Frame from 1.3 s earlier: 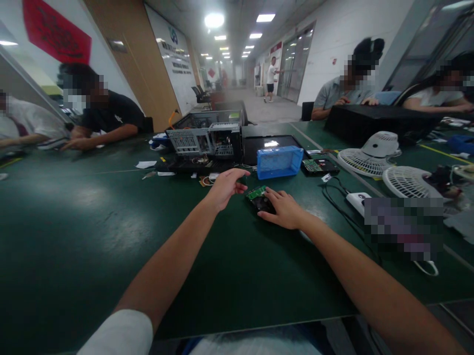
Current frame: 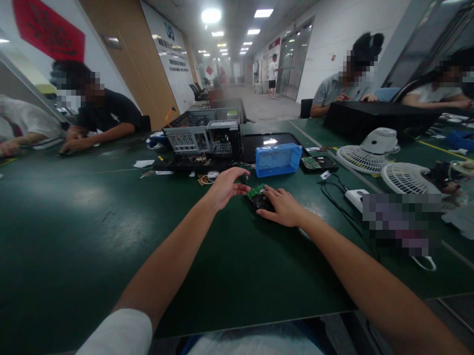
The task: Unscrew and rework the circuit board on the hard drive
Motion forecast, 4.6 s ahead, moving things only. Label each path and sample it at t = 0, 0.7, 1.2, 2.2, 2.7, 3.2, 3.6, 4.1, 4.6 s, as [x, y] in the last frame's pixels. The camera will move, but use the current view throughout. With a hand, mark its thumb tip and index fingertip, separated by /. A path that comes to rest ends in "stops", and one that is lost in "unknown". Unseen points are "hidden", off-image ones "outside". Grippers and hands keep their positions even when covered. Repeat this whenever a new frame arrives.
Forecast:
small dark-handled screwdriver: [244, 180] [243, 180] [244, 181] [242, 178] [216, 167] [209, 185] hidden hidden hidden
left hand: [246, 171]/[249, 173] [246, 171]/[249, 174] [246, 171]/[248, 173] [244, 168]/[245, 172] [225, 163]/[222, 165] [209, 194]/[211, 196] [211, 196]/[213, 197] [215, 194]/[216, 195] [216, 184]/[215, 186]

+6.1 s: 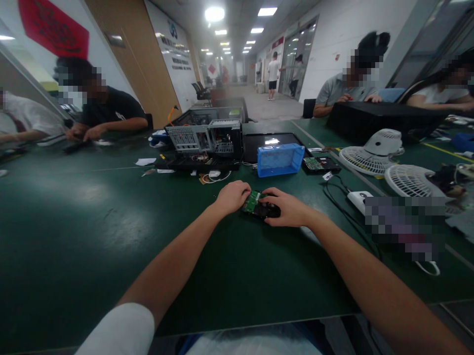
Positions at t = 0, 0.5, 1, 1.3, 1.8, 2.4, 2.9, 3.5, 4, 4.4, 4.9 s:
small dark-handled screwdriver: hidden [237, 176] [238, 170] [240, 173] [240, 174] [244, 177] stops
left hand: [249, 192]/[250, 192] [240, 179]/[243, 172] [243, 174]/[245, 162] [246, 176]/[248, 165] [246, 177]/[248, 166] [250, 173]/[250, 168] [249, 172]/[249, 172] [247, 170]/[248, 172] [244, 168]/[246, 172] [244, 167]/[247, 169] [248, 167]/[247, 170]

